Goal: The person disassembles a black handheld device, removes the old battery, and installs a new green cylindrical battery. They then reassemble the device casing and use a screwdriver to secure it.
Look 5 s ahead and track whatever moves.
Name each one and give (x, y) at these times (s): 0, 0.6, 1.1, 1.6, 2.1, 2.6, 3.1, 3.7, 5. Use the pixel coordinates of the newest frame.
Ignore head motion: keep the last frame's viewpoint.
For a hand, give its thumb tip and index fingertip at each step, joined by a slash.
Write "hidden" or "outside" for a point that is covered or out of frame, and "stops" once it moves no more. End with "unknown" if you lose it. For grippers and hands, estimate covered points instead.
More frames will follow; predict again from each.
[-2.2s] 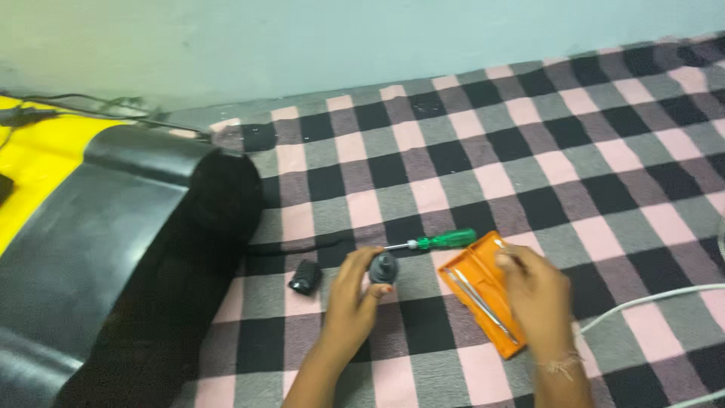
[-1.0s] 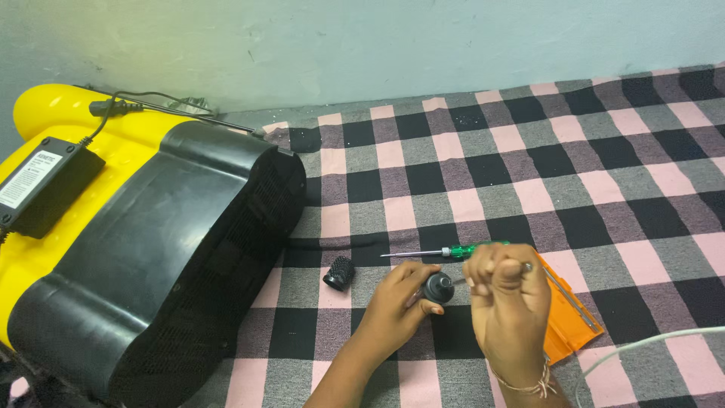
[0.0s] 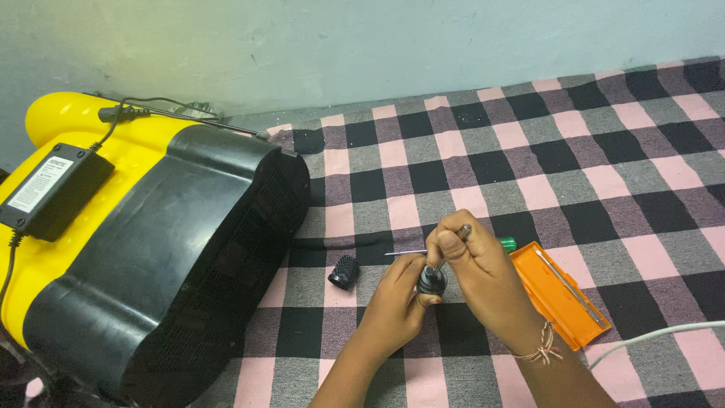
black cylindrical handheld device: (432, 282) (433, 282) (434, 282) (447, 279) (459, 277) (467, 278) (465, 275) (459, 278) hidden
green-handled screwdriver: (459, 249) (459, 249) (459, 249) (459, 249) (459, 249) (459, 249) (459, 249) (459, 249) (520, 215)
metal screwdriver bit: (451, 249) (450, 246) (453, 242) (463, 233) (452, 224) (468, 224) (463, 220) (473, 229) hidden
left hand: (443, 297)/(429, 259) (435, 300)/(435, 255) (430, 254)/(451, 234) (456, 247)/(459, 248) (459, 235)/(452, 247) (471, 238)/(467, 249) (467, 233)/(463, 248) (471, 241)/(467, 257) (471, 251)/(470, 266)
right hand: (443, 234)/(434, 248) (437, 234)/(430, 246) (444, 232)/(439, 243) (461, 223)/(453, 227) (486, 233)/(494, 211) (517, 306)/(515, 291) (517, 304)/(514, 297) (594, 294)/(594, 284) (528, 201)/(534, 194)

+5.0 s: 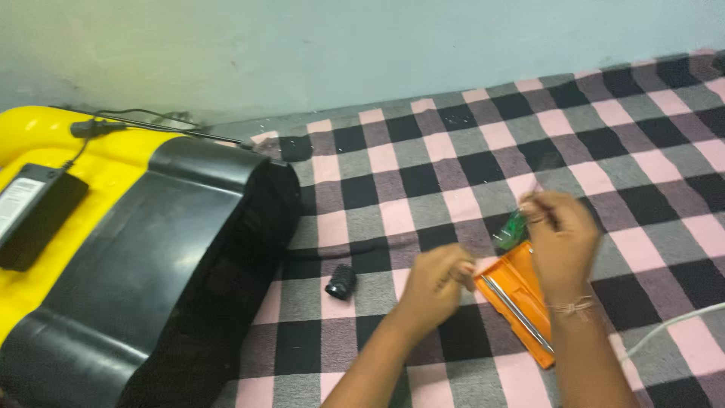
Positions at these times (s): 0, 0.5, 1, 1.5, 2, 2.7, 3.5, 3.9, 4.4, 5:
green-handled screwdriver: (519, 221) (572, 218) (605, 261) stops
metal screwdriver bit: hidden (474, 251) (471, 250) (480, 247) (473, 244) (455, 238) (454, 239) (463, 237) stops
metal screwdriver bit: (517, 315) (517, 315) (517, 315) (526, 307) (572, 307) (494, 342) (476, 329) (453, 335) (465, 331) (483, 324)
left hand: (472, 258)/(470, 272) (469, 263)/(464, 277) (470, 261)/(465, 278) (481, 261)/(472, 276) (471, 258)/(469, 272) (459, 254)/(456, 265) (464, 261)/(451, 240) (466, 252)/(462, 264) (465, 256)/(461, 270) (461, 255)/(457, 271)
right hand: (523, 205)/(528, 198) (583, 230)/(573, 218) (538, 314)/(539, 310) (555, 346)/(557, 334) (581, 317)/(585, 312) (477, 362)/(473, 329) (472, 334)/(466, 329) (454, 344)/(443, 332) (466, 346)/(462, 326) (492, 340)/(479, 312)

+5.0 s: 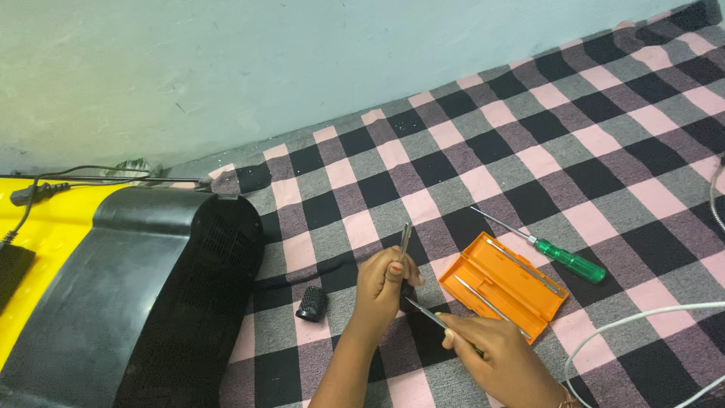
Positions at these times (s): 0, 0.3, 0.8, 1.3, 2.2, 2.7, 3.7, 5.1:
black cylindrical handheld device: (407, 295) (413, 294) (419, 295) (415, 286) (419, 290) (419, 290) (411, 287) (426, 297)
metal screwdriver bit: (403, 248) (405, 245) (411, 248) (394, 240) (397, 246) (400, 242) (385, 237) (406, 249)
metal screwdriver bit: (444, 326) (433, 323) (419, 329) (431, 317) (401, 312) (399, 310) (415, 309) (424, 340)
right hand: (456, 341)/(441, 314) (442, 340)/(429, 310) (423, 344)/(416, 307) (438, 325)/(418, 299) (402, 329)/(402, 304) (400, 321)/(403, 309) (416, 315)/(417, 308) (419, 336)/(408, 311)

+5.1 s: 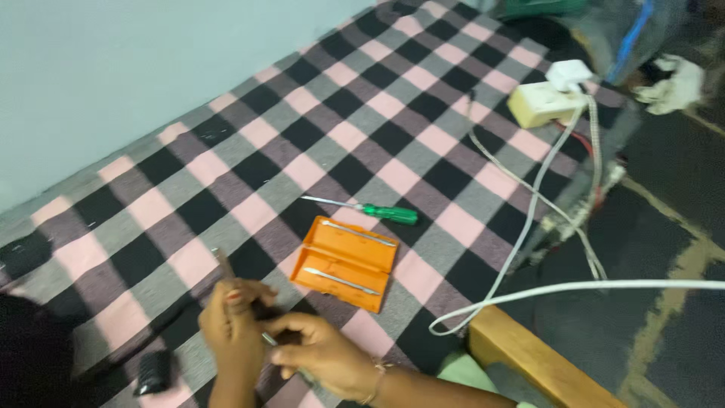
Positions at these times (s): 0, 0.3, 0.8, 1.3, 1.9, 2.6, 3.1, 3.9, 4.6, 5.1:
black cylindrical handheld device: (265, 314) (264, 314) (259, 310) (256, 315) (241, 309) (252, 305) (251, 298) (236, 315) (244, 318) (265, 311)
metal screwdriver bit: (228, 273) (228, 276) (206, 269) (213, 280) (179, 263) (206, 251) (193, 257) (168, 269) (186, 277) (136, 281)
metal screwdriver bit: (284, 356) (300, 335) (282, 360) (286, 354) (284, 349) (281, 350) (302, 341) (282, 334) (281, 332) (306, 324)
left hand: (233, 291)/(253, 299) (236, 289)/(253, 304) (217, 287)/(237, 296) (220, 294)/(241, 294) (181, 284)/(191, 273) (211, 270)/(221, 271) (225, 262)/(226, 259) (220, 277)/(232, 269) (231, 276)/(237, 273) (182, 285)/(197, 279)
right hand: (274, 355)/(259, 334) (300, 318)/(291, 313) (285, 373)/(264, 349) (284, 348)/(271, 339) (285, 347)/(272, 338) (284, 350)/(273, 339) (313, 355)/(300, 330) (291, 349)/(270, 314) (287, 353)/(268, 313) (294, 333)/(294, 301)

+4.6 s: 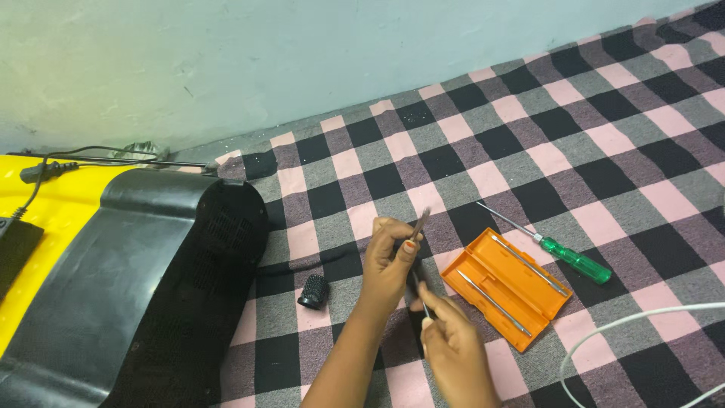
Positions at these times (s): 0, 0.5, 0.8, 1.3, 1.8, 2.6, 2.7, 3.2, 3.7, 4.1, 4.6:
black cylindrical handheld device: (413, 283) (420, 286) (424, 290) (420, 288) (400, 295) (400, 289) (405, 283) (410, 288) (410, 289) (413, 291) (415, 292)
metal screwdriver bit: (416, 231) (362, 218) (354, 222) (373, 231) (357, 238) stops
metal screwdriver bit: (428, 311) (454, 315) (445, 304) (430, 317) (416, 321) (420, 319) (426, 317) (449, 289) (454, 286) (447, 278) (440, 278)
left hand: (417, 244)/(417, 243) (367, 234)/(377, 234) (360, 235)/(360, 234) (394, 244)/(395, 247) (368, 239)/(385, 230) (360, 242)/(392, 242) (370, 244)/(400, 246) (387, 266)/(423, 262) (387, 272)/(421, 270) (398, 277)/(425, 275) (401, 276)/(425, 273)
right hand: (429, 331)/(422, 288) (440, 317)/(449, 289) (434, 317)/(447, 289) (430, 324)/(446, 285) (408, 328)/(421, 284) (414, 320)/(421, 283) (418, 318)/(425, 287) (474, 308)/(453, 280) (485, 306)/(460, 279) (468, 290)/(444, 268) (451, 295)/(433, 273)

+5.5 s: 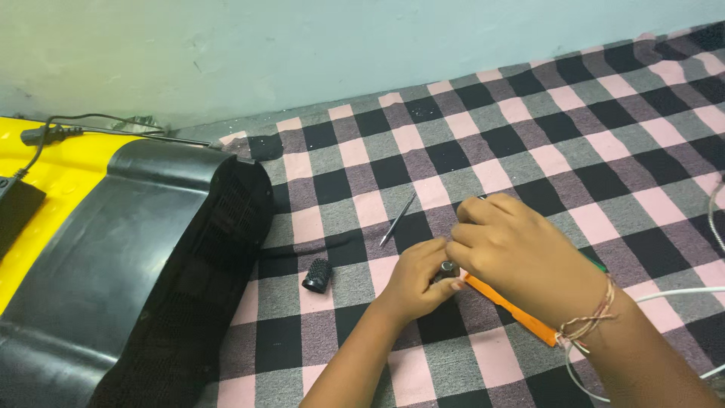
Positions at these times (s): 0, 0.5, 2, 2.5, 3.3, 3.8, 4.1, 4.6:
black cylindrical handheld device: (447, 273) (434, 277) (438, 282) (398, 261) (405, 259) stops
metal screwdriver bit: (466, 258) (462, 255) (463, 265) (428, 290) (438, 289) (437, 292) (439, 292) (430, 284)
left hand: (466, 287)/(451, 266) (450, 296)/(432, 259) (456, 295)/(436, 265) (415, 273)/(400, 247) stops
right hand: (466, 272)/(456, 253) (474, 259)/(461, 247) (503, 293)/(492, 267) (443, 315)/(433, 287) (454, 318)/(441, 285) (445, 321)/(438, 293) (451, 318)/(442, 290) (432, 317)/(432, 285)

